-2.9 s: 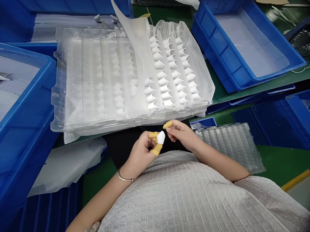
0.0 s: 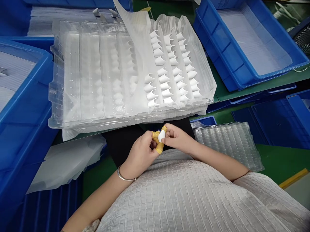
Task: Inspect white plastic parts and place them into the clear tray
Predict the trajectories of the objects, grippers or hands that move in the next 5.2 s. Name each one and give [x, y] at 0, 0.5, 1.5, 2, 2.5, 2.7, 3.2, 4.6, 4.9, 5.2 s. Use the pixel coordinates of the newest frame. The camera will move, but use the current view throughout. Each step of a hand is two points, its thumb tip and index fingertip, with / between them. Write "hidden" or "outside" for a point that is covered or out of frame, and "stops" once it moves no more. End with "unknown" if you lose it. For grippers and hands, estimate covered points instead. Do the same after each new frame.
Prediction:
white plastic part: [161, 136] [161, 136] [162, 137] [165, 144] [164, 143] [164, 133] [157, 138] [164, 134] stops
left hand: [160, 143]/[155, 144] [162, 143]/[158, 140] [163, 142]/[161, 139] [168, 153]/[160, 146] [170, 151]/[161, 141] [162, 137]/[160, 136] [154, 130]/[152, 140] [162, 140]/[158, 141] [161, 140]/[159, 138] [160, 139]/[157, 137]
right hand: [162, 142]/[165, 137] [161, 142]/[164, 137] [164, 132]/[163, 129] [160, 131]/[165, 140] [163, 136]/[164, 140] [164, 132]/[162, 134] [158, 141]/[159, 135] [161, 134]/[163, 134] [165, 131]/[164, 135] [164, 141]/[163, 133]

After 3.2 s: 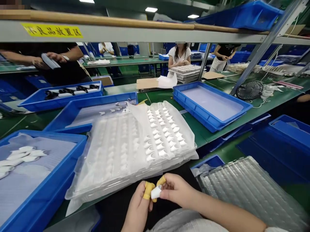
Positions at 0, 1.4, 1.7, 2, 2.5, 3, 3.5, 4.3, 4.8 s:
white plastic part: [156, 192] [161, 186] stops
left hand: [153, 183]/[153, 196] [162, 194]/[158, 196] [161, 194]/[159, 193] [160, 193]/[157, 191] [159, 194]/[157, 191] [160, 195]/[158, 194] [160, 196]/[157, 193] [160, 195]/[158, 198] [159, 195]/[158, 195]
right hand: [157, 194]/[158, 188] [159, 186]/[162, 187] [162, 183]/[163, 187] [163, 194]/[162, 184] [162, 190]/[160, 184] [161, 183]/[165, 192] [163, 195]/[161, 186] [160, 183]/[161, 186] [163, 178]/[165, 184]

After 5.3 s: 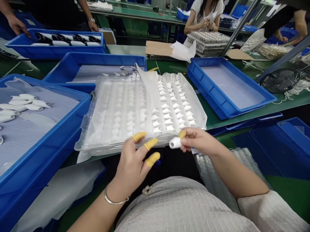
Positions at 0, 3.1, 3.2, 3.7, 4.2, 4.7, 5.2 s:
white plastic part: [175, 142] [154, 105] stops
white plastic part: hidden hidden [132, 159] [159, 155] [164, 157] [164, 111] [135, 66]
white plastic part: hidden hidden [130, 170] [153, 161] [157, 160] [150, 157] [144, 158]
right hand: [179, 141]/[180, 144] [175, 147]/[175, 150] [165, 155]/[166, 155] [163, 154]/[166, 160] [165, 151]/[169, 159] [166, 108]/[169, 113] [135, 61]/[134, 62]

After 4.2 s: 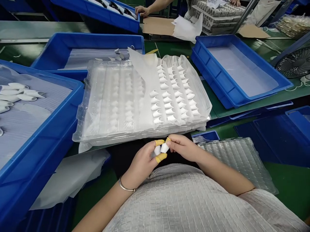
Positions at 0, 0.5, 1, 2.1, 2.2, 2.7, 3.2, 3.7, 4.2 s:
white plastic part: [165, 148] [164, 99] [128, 45] hidden hidden hidden hidden hidden hidden
white plastic part: [157, 150] [150, 148] [144, 149] [159, 146] [159, 146] [162, 148] stops
white plastic part: hidden [146, 153] hidden [150, 155] [150, 155] [153, 156] [153, 157] [153, 157] [150, 156]
left hand: [164, 153]/[164, 147] [154, 149]/[156, 141] [145, 150]/[147, 144] [161, 153]/[159, 142] [162, 152]/[160, 144] [163, 154]/[162, 148] [164, 154]/[160, 148] [163, 155]/[163, 148] [161, 153]/[159, 149]
right hand: [165, 142]/[170, 149] [165, 95]/[170, 102] [127, 37]/[127, 39] [162, 144]/[164, 146] [161, 146]/[164, 147] [166, 134]/[168, 143] [158, 152]/[166, 148] [167, 139]/[165, 142] [164, 153]/[161, 144]

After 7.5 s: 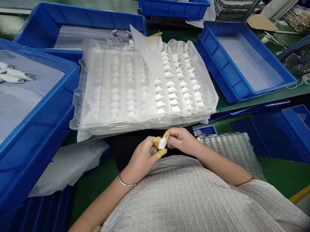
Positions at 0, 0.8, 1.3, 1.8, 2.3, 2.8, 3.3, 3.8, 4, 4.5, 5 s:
white plastic part: [162, 143] [151, 62] [116, 22] hidden hidden hidden hidden hidden hidden hidden hidden
white plastic part: [153, 150] [152, 144] [151, 144] [151, 145] [165, 137] [166, 136] [169, 142] [168, 140] [168, 139] stops
left hand: [164, 148]/[160, 147] [155, 147]/[158, 136] unknown
right hand: [167, 140]/[167, 144] [153, 60]/[159, 67] [115, 12]/[115, 12] [161, 145]/[162, 145] [168, 136]/[169, 142] [170, 135]/[171, 138] [166, 134]/[174, 141] [170, 141]/[169, 137] [171, 143]/[168, 135] [163, 143]/[166, 140] [170, 135]/[173, 141]

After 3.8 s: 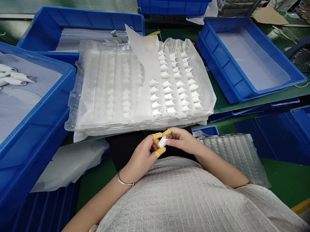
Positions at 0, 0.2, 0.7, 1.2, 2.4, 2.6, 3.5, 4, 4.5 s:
left hand: [163, 148]/[162, 141] [162, 146]/[160, 141] [161, 145]/[156, 148] [161, 145]/[159, 136] [162, 146]/[158, 146] [162, 146]/[157, 147] stops
right hand: [164, 143]/[163, 139] [165, 145]/[162, 137] [157, 145]/[160, 142] [164, 137]/[167, 143] [163, 142]/[165, 140] [163, 142]/[166, 139] [162, 146]/[164, 140] [161, 145]/[164, 140] [161, 142]/[165, 140]

